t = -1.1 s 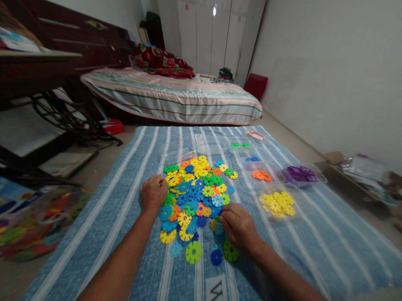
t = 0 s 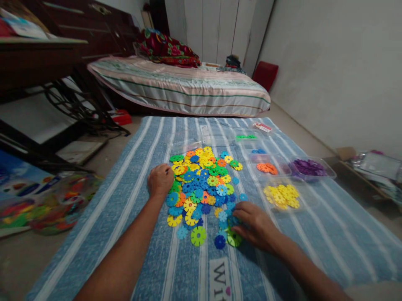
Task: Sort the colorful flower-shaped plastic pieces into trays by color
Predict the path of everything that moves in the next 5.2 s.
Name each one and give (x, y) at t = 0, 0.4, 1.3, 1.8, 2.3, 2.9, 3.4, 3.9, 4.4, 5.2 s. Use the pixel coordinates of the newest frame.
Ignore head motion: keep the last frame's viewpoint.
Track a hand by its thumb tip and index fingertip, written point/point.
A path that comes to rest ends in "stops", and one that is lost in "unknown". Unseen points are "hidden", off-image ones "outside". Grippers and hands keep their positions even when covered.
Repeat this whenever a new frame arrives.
large lime green flower piece: (234, 237) (234, 237) hidden hidden hidden (241, 241) stops
small light blue flower piece: hidden hidden hidden hidden hidden hidden hidden (230, 208) (227, 201) (216, 136)
right hand: (233, 226)/(232, 220) (238, 219)/(236, 215) (237, 233)/(232, 227) (238, 226)/(234, 226) (237, 224)/(234, 222) (235, 224)/(235, 226) (238, 221)/(238, 225) (236, 210)/(238, 213) (228, 199)/(230, 203) (225, 170)/(223, 172)

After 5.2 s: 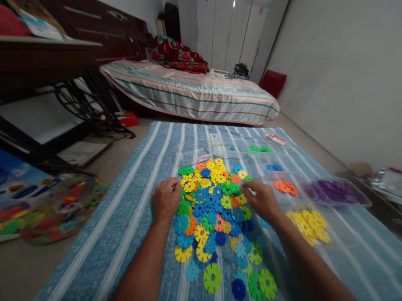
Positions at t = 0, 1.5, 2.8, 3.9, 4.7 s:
small light blue flower piece: (246, 245) (245, 142) (236, 147) hidden hidden
small light blue flower piece: hidden (248, 246) (248, 241) (232, 150) hidden
right hand: (243, 189)/(240, 191) (253, 152)/(251, 146) (252, 242)/(254, 244) (243, 190)/(242, 193) (243, 249)/(243, 248)

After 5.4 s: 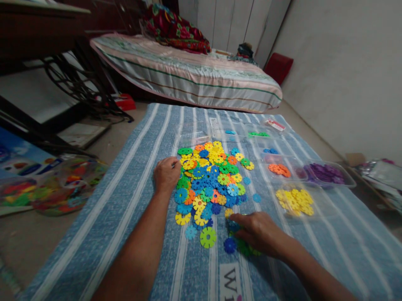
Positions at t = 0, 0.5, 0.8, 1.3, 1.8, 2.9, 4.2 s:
small light blue flower piece: (231, 224) (231, 225) (232, 225) (232, 221) (231, 123) (227, 129) hidden
right hand: (240, 234)/(230, 222) (241, 231)/(234, 226) (240, 231)/(236, 230) (235, 221)/(238, 229) (241, 126)/(244, 119) (243, 244)/(236, 240) (235, 211)/(237, 215)

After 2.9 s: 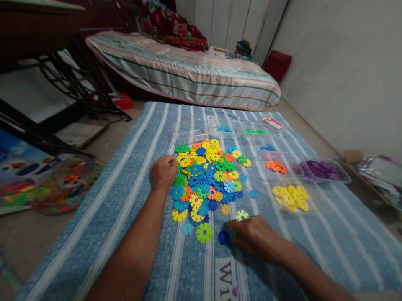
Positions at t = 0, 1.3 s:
right hand: (238, 240)/(232, 236) (230, 208)/(233, 212)

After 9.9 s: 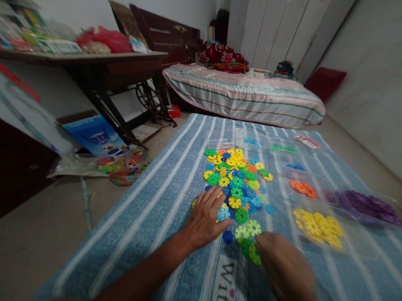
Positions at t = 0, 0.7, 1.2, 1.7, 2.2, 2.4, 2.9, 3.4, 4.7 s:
dark green flower piece: (241, 216) (241, 216) (240, 214) (248, 212) (263, 167) (285, 138) hidden hidden hidden
large green flower piece: (246, 247) (246, 247) (246, 247) (246, 247) (246, 247) (246, 247) (246, 247) (246, 240) (285, 139)
left hand: (229, 220)/(227, 197) (223, 214)/(220, 194) (228, 205)/(225, 188) (222, 203)/(224, 188) (220, 201)/(224, 188) (220, 202)/(223, 188) (224, 203)/(225, 188) (223, 203)/(225, 188) (233, 225)/(239, 204)

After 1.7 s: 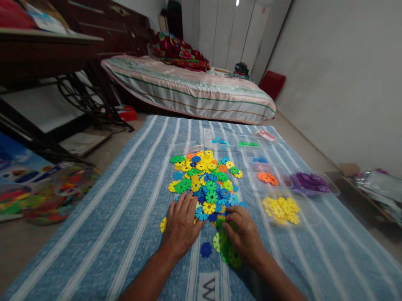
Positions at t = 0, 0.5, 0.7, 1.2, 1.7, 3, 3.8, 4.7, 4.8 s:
dark green flower piece: (225, 219) (233, 170) (249, 139) hidden hidden hidden hidden hidden hidden
large green flower piece: (227, 255) (227, 255) (227, 255) (227, 255) (227, 248) (249, 139) stops
large lime green flower piece: (235, 257) (235, 257) (235, 257) (235, 257) (235, 257) (235, 257) (231, 223) stops
left hand: (197, 216)/(198, 199) (195, 215)/(197, 199) (196, 215)/(197, 199) (200, 216)/(199, 199) (199, 216)/(199, 199) (212, 238)/(215, 213) (212, 231)/(215, 213) (208, 227)/(212, 217) (207, 226)/(211, 216)
right hand: (227, 221)/(224, 224) (240, 171)/(239, 173) (256, 138)/(256, 140) (239, 237)/(238, 239) (230, 259)/(227, 246) (252, 158)/(251, 161) (237, 229)/(235, 229) (212, 201)/(212, 200) (213, 200)/(214, 201)

